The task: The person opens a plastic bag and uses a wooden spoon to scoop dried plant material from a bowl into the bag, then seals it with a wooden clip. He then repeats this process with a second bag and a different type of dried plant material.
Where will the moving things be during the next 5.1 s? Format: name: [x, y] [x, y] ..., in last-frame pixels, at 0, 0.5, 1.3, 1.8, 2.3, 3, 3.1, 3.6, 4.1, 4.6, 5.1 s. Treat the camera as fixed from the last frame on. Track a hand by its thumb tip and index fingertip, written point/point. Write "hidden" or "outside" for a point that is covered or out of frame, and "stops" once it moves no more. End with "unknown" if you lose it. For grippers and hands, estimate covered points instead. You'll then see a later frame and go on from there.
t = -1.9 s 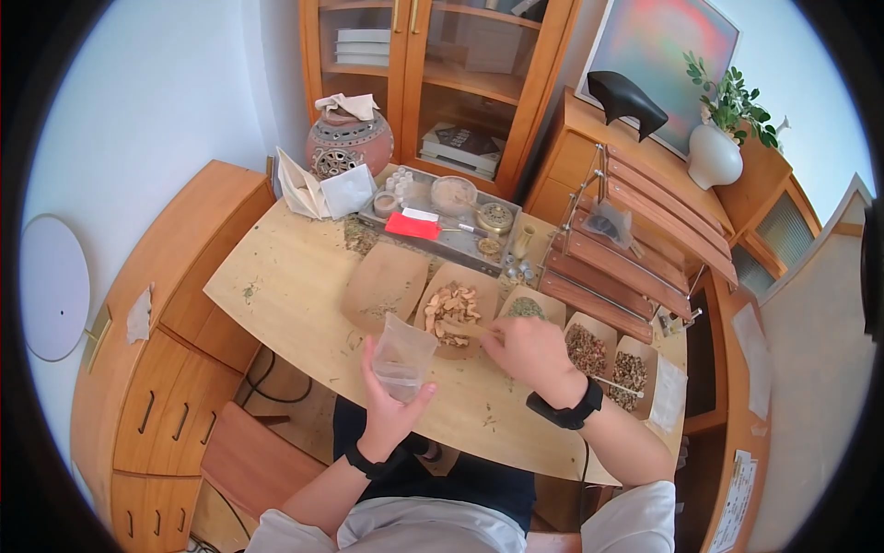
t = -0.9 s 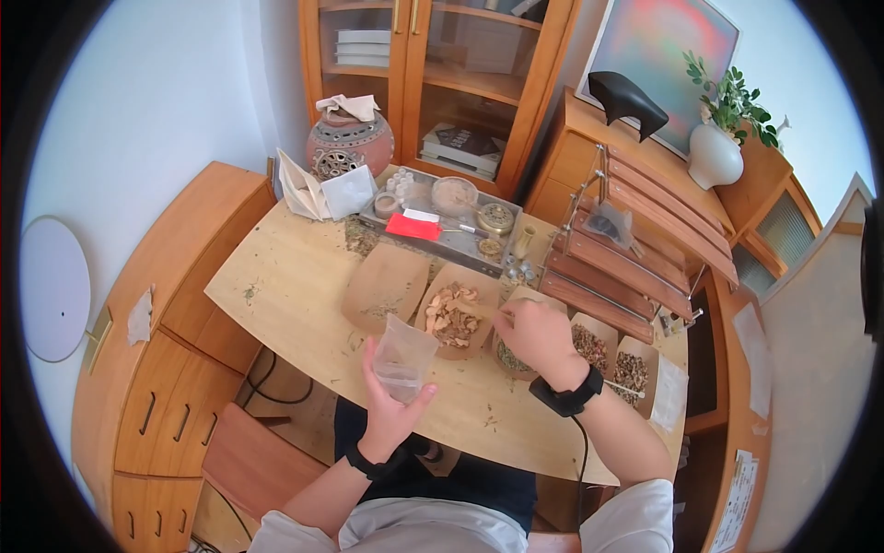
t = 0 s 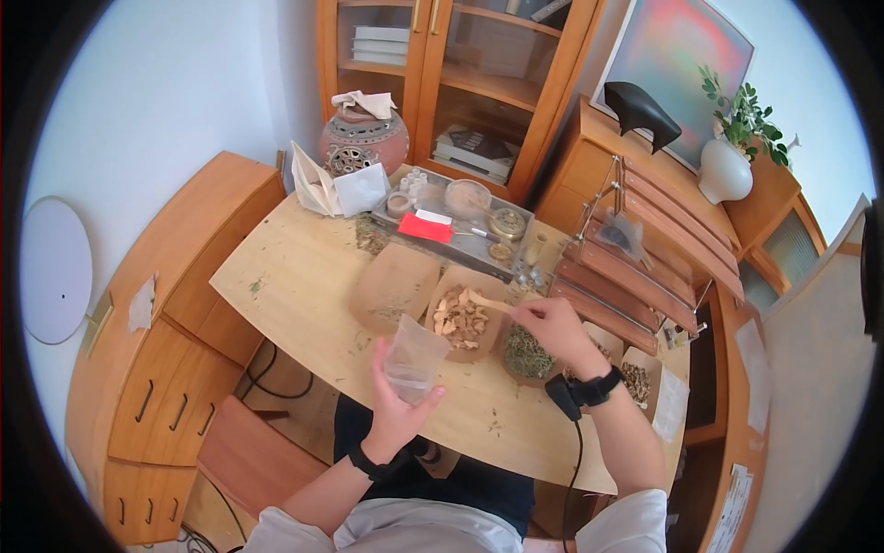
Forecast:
right hand: [516, 313]/[518, 313] [495, 364]/[497, 354] [485, 319]/[494, 329] [477, 322]/[487, 335] [484, 318]/[488, 322] [499, 377]/[503, 368] [509, 375]/[511, 368] [513, 327]/[521, 328] [516, 322]/[520, 321] [493, 367]/[491, 361] [510, 352]/[517, 342]

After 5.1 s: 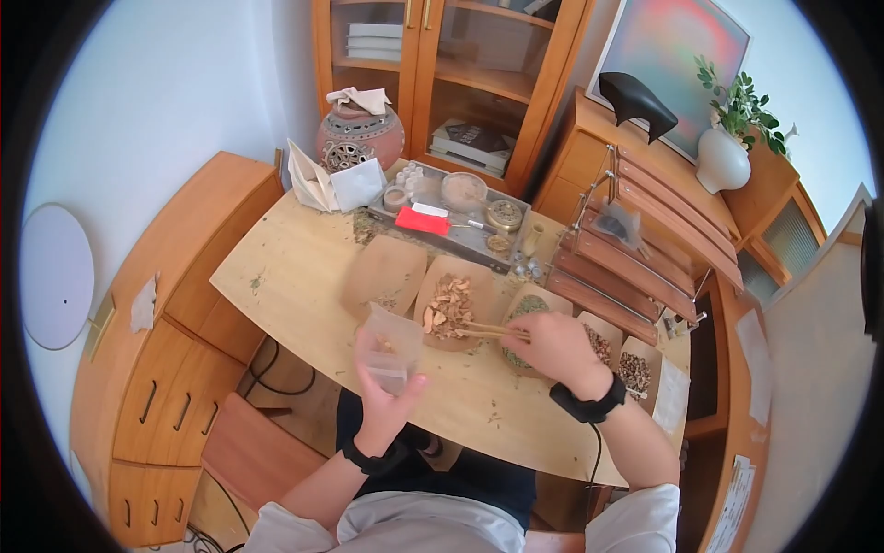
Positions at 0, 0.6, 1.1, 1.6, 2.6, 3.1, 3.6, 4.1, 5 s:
left hand: [423, 379]/[368, 332] [400, 374]/[337, 311] [410, 376]/[363, 315] [449, 372]/[410, 315] [366, 256]/[348, 225] [389, 250]/[373, 219] [392, 295]/[364, 239] [441, 390]/[396, 323] [444, 394]/[404, 328]
right hand: [507, 342]/[514, 332] [484, 321]/[494, 324] [486, 308]/[492, 310] [507, 315]/[513, 317] [519, 317]/[523, 319] [523, 296]/[527, 304] [513, 291]/[522, 296] [501, 298]/[507, 300] [492, 295]/[497, 301]

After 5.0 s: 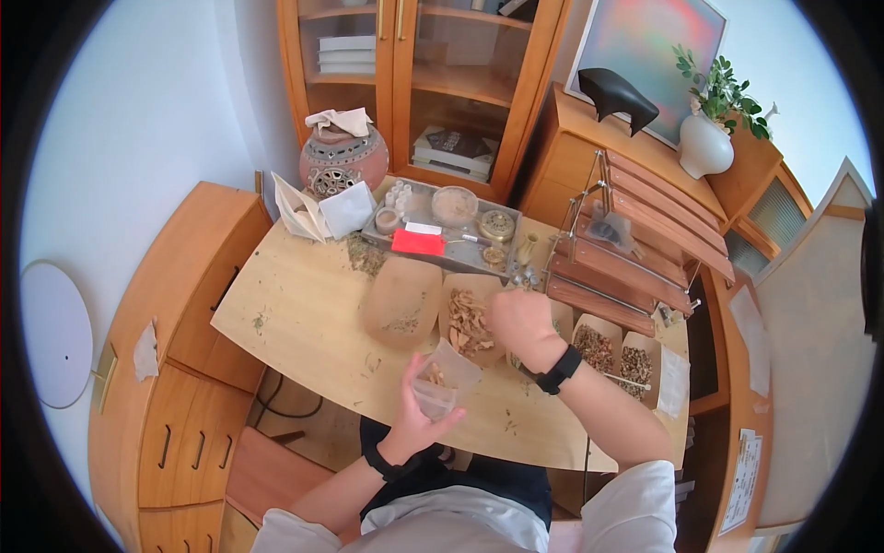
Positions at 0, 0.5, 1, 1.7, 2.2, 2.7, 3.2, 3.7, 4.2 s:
left hand: [463, 413]/[416, 355] [459, 406]/[408, 350] [458, 405]/[406, 349] [444, 401]/[392, 351] [447, 401]/[393, 350] [457, 402]/[401, 347] [453, 403]/[400, 350] [442, 401]/[388, 352] unknown
right hand: [496, 312]/[502, 316] [515, 304]/[520, 308] [541, 345]/[538, 341] [512, 335]/[520, 338] [498, 334]/[503, 336] [521, 353]/[520, 351] [516, 367]/[518, 361] [495, 339]/[503, 342] [516, 332]/[527, 335]

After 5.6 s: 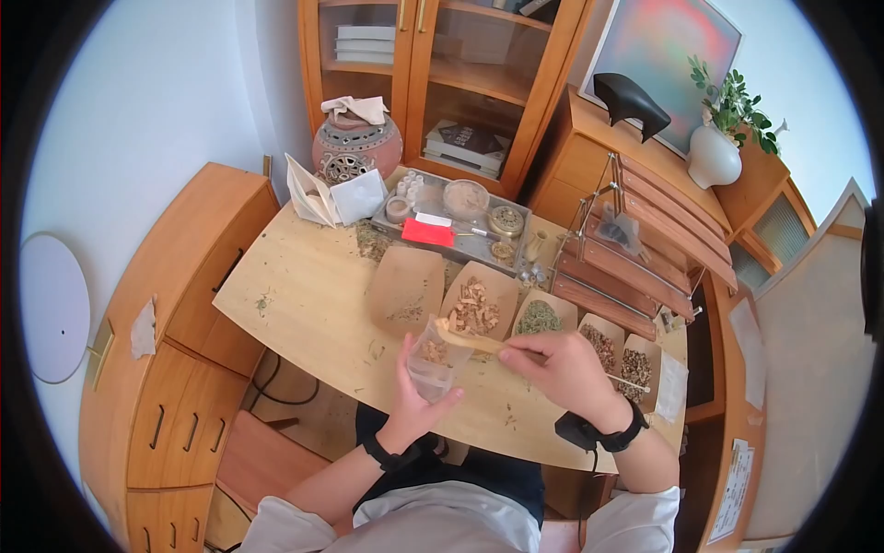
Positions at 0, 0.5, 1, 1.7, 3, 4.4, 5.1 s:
left hand: [461, 393]/[408, 335] [455, 392]/[401, 336] [454, 391]/[401, 335] [454, 391]/[401, 336] [453, 391]/[401, 336] [449, 389]/[398, 337] [443, 388]/[392, 339]
right hand: [510, 358]/[512, 348] [536, 327]/[541, 327] [524, 321]/[532, 325] [514, 325]/[518, 323] [501, 327]/[507, 330] [500, 327]/[505, 328] [494, 335]/[502, 337]

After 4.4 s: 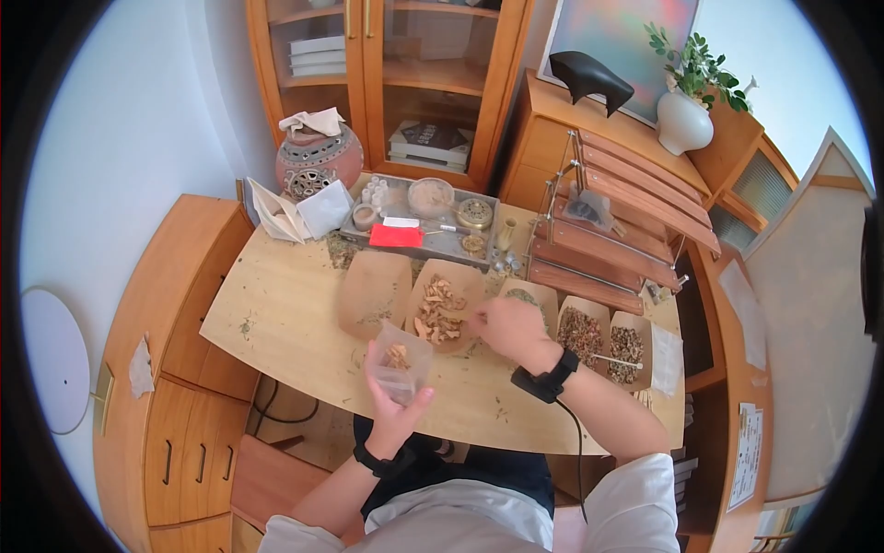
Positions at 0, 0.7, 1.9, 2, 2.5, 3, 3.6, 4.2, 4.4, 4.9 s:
right hand: [475, 321]/[482, 321] [470, 331]/[478, 332] [478, 315]/[486, 319] [479, 315]/[485, 319] [492, 339]/[494, 339] [499, 313]/[506, 320] [467, 315]/[471, 315] [461, 312]/[465, 314] [469, 309]/[471, 310] [492, 338]/[489, 338]

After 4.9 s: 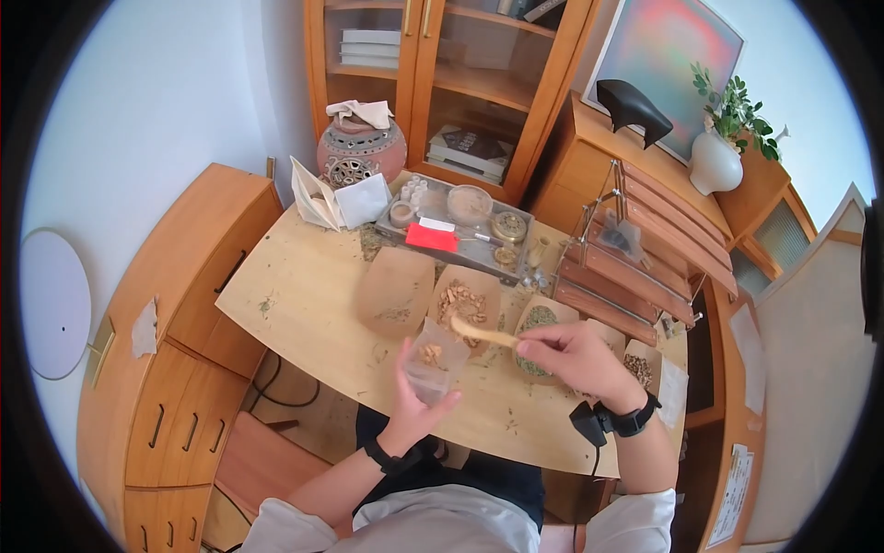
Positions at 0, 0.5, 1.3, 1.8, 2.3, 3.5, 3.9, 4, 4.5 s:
right hand: [525, 349]/[520, 349] [528, 341]/[528, 338] [484, 330]/[486, 329] [528, 324]/[522, 324] [527, 340]/[527, 333] [519, 327]/[526, 329] [509, 327]/[512, 325] [508, 325]/[511, 324] [523, 322]/[520, 320]

